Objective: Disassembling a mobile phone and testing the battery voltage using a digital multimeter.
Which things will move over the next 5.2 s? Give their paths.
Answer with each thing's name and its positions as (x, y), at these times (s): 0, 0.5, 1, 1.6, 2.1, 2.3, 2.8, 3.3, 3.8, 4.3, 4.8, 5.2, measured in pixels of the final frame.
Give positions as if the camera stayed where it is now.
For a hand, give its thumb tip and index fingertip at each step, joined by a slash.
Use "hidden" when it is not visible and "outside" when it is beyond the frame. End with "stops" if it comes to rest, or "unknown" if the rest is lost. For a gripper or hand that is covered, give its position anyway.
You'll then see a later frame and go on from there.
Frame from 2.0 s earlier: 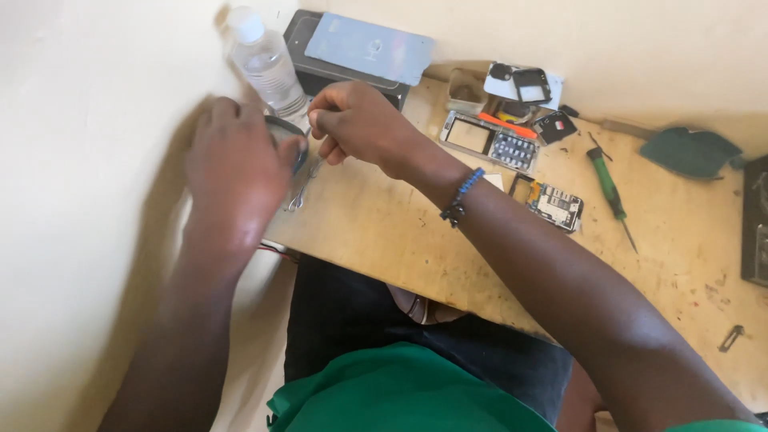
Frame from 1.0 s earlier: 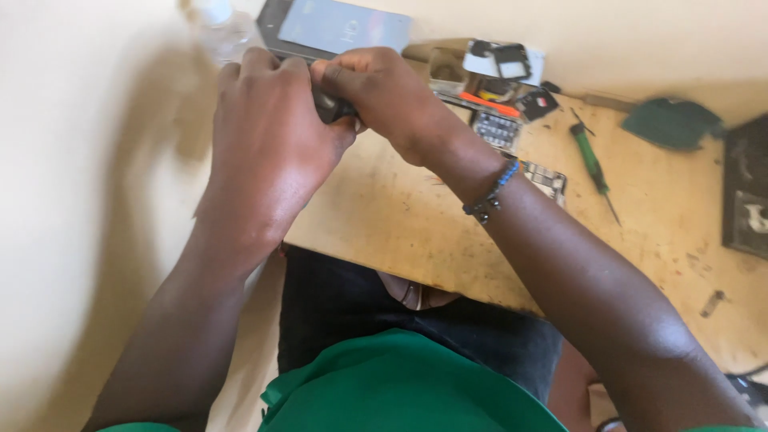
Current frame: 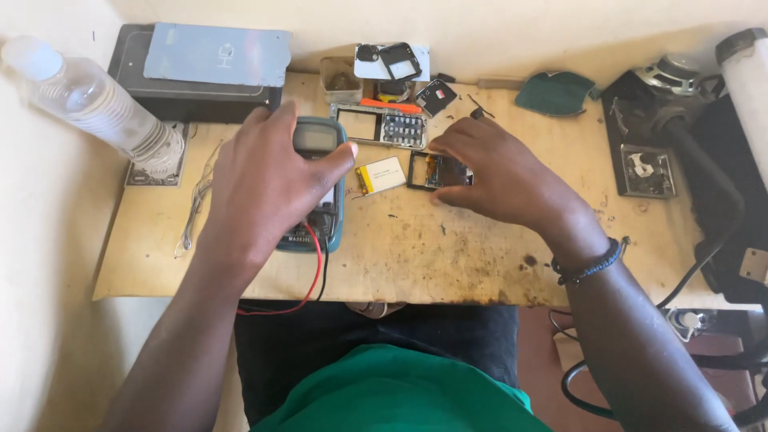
teal digital multimeter: (312, 186) (308, 185) (311, 185) (305, 144) (289, 117) (292, 112) (279, 147) (285, 136) (278, 130) stops
silver battery with yellow tape: (382, 175) (380, 176) (396, 184) stops
left hand: (350, 148)/(307, 157) (348, 150)/(294, 120) (347, 151)/(293, 139) (347, 119)/(290, 64) (275, 57)/(271, 45) (281, 54)/(265, 34) (314, 117)/(295, 78) (311, 67)/(296, 53) (291, 58)/(287, 65) (345, 65)/(331, 87) outside/(324, 84) outside/(326, 82)
right hand: (432, 195)/(430, 149) (393, 191)/(377, 151) (392, 165)/(385, 152) (362, 145)/(352, 136) (331, 173)/(316, 120) (333, 167)/(321, 116) (331, 132)/(340, 143) (286, 140)/(315, 139) (284, 133)/(286, 127) (282, 131)/(284, 122) (287, 135)/(294, 126) (284, 135)/(289, 127)

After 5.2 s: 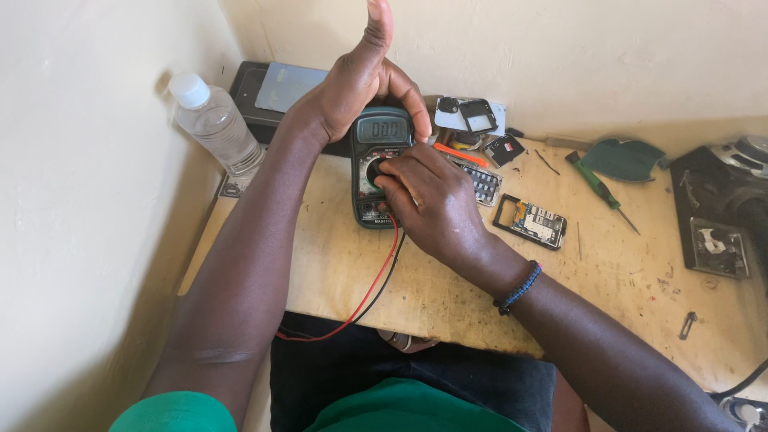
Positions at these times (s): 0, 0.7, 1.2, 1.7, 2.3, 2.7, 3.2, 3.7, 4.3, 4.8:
teal digital multimeter: (380, 168) (387, 164) (394, 162) (396, 164) (421, 142) stops
silver battery with yellow tape: (463, 225) (463, 225) (463, 225) (463, 225) (463, 225) (463, 225) (463, 225) (463, 225) (463, 225) (479, 226)
red test probe with lead: hidden hidden (392, 344) (355, 246) (331, 225) (367, 168) (436, 187) (447, 199) (426, 197) (430, 190)
black test probe with lead: hidden hidden (342, 297) (422, 373) (367, 356) (373, 321) (443, 299) (509, 222) (497, 196) (486, 192)
left hand: (380, 6)/(426, 134) (385, 7)/(429, 134) (392, 3)/(428, 137) (452, 87)/(421, 137) (446, 118)/(425, 142) (478, 62)/(447, 109) (523, 18)/(515, 64) (548, 104)/(539, 113) (488, 40)/(501, 85) (476, 28)/(489, 71)
right hand: (379, 174)/(384, 167) (352, 335)/(331, 306) (458, 155)/(447, 139) (485, 115)/(476, 121) (471, 117)/(463, 124) (476, 108)/(478, 112) (436, 209)/(436, 229) (500, 139)/(484, 143) (478, 213)/(491, 217) (488, 236)/(485, 228)

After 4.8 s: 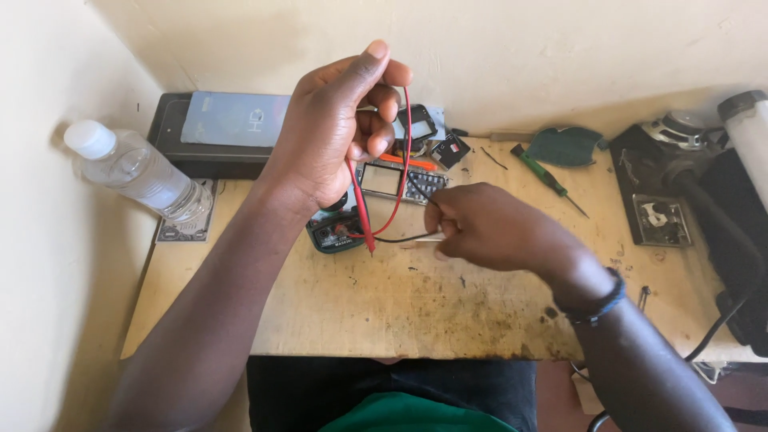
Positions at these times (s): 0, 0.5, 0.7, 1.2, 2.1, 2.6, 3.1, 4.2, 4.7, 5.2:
silver battery with yellow tape: (430, 236) (479, 118) (476, 122) (444, 210) (485, 136) (499, 110) (484, 122) (499, 113) (512, 120) (523, 139)
red test probe with lead: (364, 216) (376, 230) (390, 229) (440, 244) (483, 187) (489, 160) (490, 163) (469, 134) (480, 153) (491, 173)
black test probe with lead: (432, 202) (519, 193) (505, 195) (486, 188) (518, 180) (510, 197) (500, 179) (487, 174) (491, 167) (455, 105)
left hand: (380, 46)/(405, 86) (459, 112)/(461, 129) (455, 112)/(456, 122) (382, 60)/(418, 85) (428, 95)/(438, 101) (465, 180)/(493, 182) (502, 191)/(467, 174) (479, 208)/(483, 169) (474, 170)/(510, 162) (457, 124)/(453, 110)
right hand: (439, 246)/(436, 237) (486, 118)/(492, 110) (464, 135)/(481, 139) (443, 223)/(434, 219) (474, 143)/(481, 139) (500, 103)/(491, 117) (483, 116)/(478, 132) (497, 114)/(491, 120) (504, 141)/(488, 129) (509, 159)/(501, 155)

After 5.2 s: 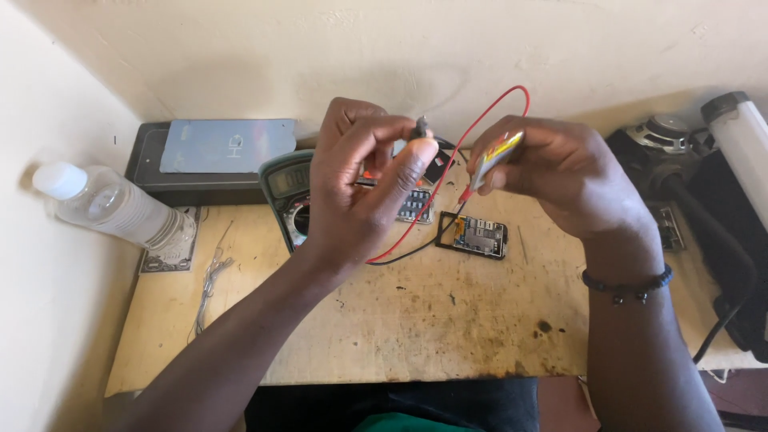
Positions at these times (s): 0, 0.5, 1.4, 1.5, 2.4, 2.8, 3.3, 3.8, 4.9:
silver battery with yellow tape: (496, 158) (481, 156) (513, 136) (523, 130) (514, 141) (480, 159) (475, 161) stops
red test probe with lead: (467, 192) (464, 194) (482, 175) (490, 169) (483, 181) (463, 194) (460, 193) (459, 194) (454, 194)
black test probe with lead: (421, 130) (411, 162) (367, 111) (339, 93) (417, 139) (420, 155) (409, 161) (403, 164) (406, 169)
left hand: (424, 149)/(420, 134) (426, 159)/(441, 129) (343, 114)/(344, 79) (323, 98)/(337, 67) (404, 139)/(422, 133) (433, 158)/(448, 144) (436, 158)/(442, 138) (440, 160)/(440, 144) (442, 166)/(441, 142)
right hand: (484, 178)/(476, 173) (471, 175)/(473, 172) (498, 155)/(499, 138) (509, 150)/(508, 135) (501, 162)/(498, 151) (472, 171)/(469, 165) (469, 175)/(467, 171) (469, 177)/(464, 174) (462, 175)/(459, 171)

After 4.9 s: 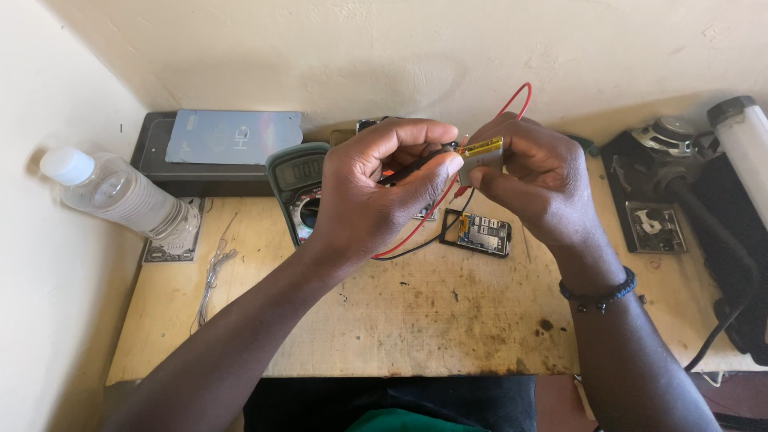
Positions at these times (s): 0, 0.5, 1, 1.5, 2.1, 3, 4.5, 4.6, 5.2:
silver battery with yellow tape: (481, 161) (481, 161) (478, 164) (472, 165) (442, 174) (436, 163) stops
red test probe with lead: (462, 191) (461, 191) (458, 193) (450, 198) (502, 119) (497, 126) (492, 126) (492, 127) (504, 138)
black test probe with lead: (416, 164) (416, 165) (416, 165) (417, 163) (414, 154) (404, 144) stops
left hand: (453, 162)/(453, 138) (454, 160)/(455, 143) (451, 157)/(453, 149) (449, 158)/(454, 144) (442, 151)/(451, 133) (433, 139)/(433, 130) stops
right hand: (471, 172)/(468, 168) (469, 171)/(467, 170) (468, 173)/(465, 170) (458, 174)/(453, 171) (499, 126)/(510, 105) (508, 123)/(515, 121) (507, 123)/(512, 121) (508, 124)/(512, 122) (522, 132)/(528, 127)

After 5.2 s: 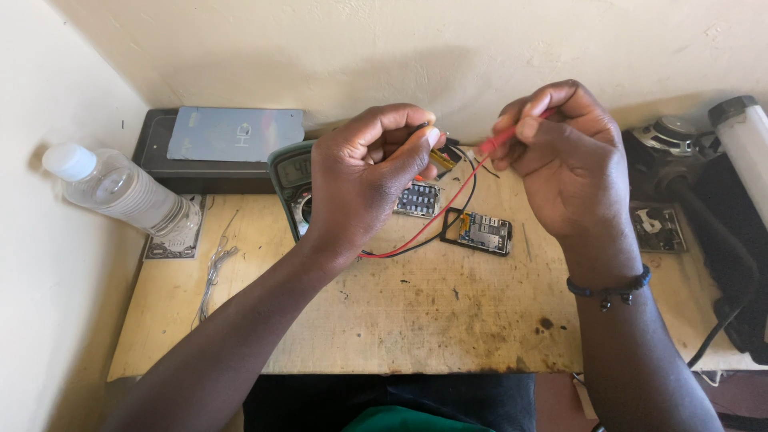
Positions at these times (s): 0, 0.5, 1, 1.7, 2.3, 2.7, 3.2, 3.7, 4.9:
teal digital multimeter: (302, 202) (302, 202) (302, 202) (302, 202) (302, 202) (317, 202) (299, 163) (421, 37) (491, 14)
silver battery with yellow tape: (439, 160) (426, 243) (429, 240) (419, 237) stops
red test probe with lead: (506, 136) (520, 154) (522, 180) (600, 212) (509, 104) (722, 121) (615, 145) (521, 165) hidden
black test probe with lead: (408, 137) (436, 209) (436, 204) (428, 137) (477, 53) outside (594, 35) (516, 72) (478, 67)
left hand: (430, 138)/(432, 123) (454, 222)/(455, 226) (459, 219)/(456, 227) (419, 117)/(408, 92) (379, 87)/(376, 89) (320, 194)/(307, 142) (299, 138)/(304, 89) outside outside
right hand: (524, 129)/(530, 124) (539, 135)/(544, 121) (535, 149)/(532, 139) (558, 250)/(554, 172) (478, 85)/(481, 83) (698, 13)/(681, 14) outside/(744, 75) (445, 138)/(434, 86) (480, 51)/(478, 61)

